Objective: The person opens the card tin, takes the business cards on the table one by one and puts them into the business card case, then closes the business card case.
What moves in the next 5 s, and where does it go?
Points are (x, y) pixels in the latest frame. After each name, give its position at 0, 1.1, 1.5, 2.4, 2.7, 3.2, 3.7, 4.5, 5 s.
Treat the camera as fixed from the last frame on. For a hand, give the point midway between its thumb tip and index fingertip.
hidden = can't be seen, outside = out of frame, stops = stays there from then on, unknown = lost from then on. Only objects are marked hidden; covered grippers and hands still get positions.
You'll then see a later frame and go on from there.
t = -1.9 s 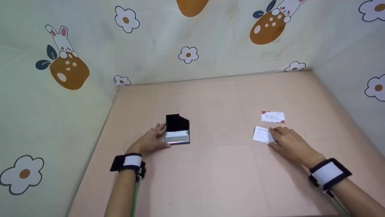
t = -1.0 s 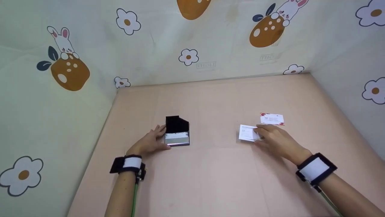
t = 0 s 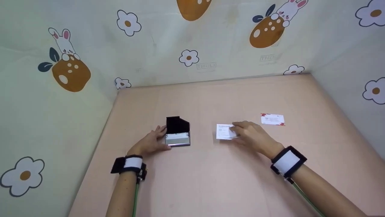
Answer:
plain white business card: (227, 132) (204, 130) (198, 128) (177, 131) (176, 131) (174, 131) (175, 132) (174, 135) (173, 136)
right hand: (230, 137) (207, 133) (201, 131) (181, 133) (179, 134) (177, 134) (177, 134) (178, 140) (179, 143)

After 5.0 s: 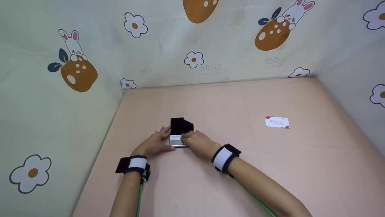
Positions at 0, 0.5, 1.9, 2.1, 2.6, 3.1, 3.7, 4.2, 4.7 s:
right hand: (183, 144) (181, 143) (223, 131) (231, 129) (250, 126) (269, 125) (280, 124) stops

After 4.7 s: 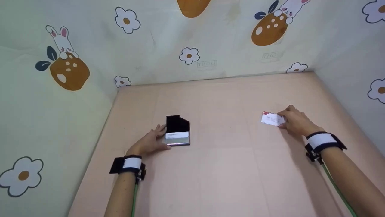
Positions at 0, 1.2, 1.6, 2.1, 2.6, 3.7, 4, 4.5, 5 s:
business card with red flowers: (273, 119) (272, 119) (270, 120) (264, 121) (253, 123) (224, 129) (216, 130) (203, 132) (193, 130)
right hand: (276, 122) (277, 122) (275, 122) (270, 122) (259, 124) (230, 130) (223, 130) (210, 132) (198, 132)

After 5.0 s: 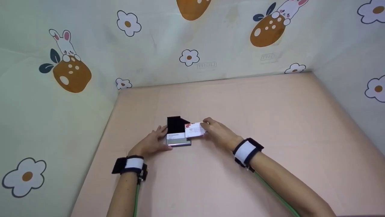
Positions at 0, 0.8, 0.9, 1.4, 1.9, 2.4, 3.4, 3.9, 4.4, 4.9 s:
business card with red flowers: (195, 130) (183, 131) (182, 131) (179, 131) (177, 132) (177, 134) (177, 136) (176, 136) (180, 136) (180, 136)
right hand: (199, 132) (186, 133) (185, 133) (182, 134) (180, 134) (184, 138) (183, 141) (181, 138) (187, 126) (187, 126)

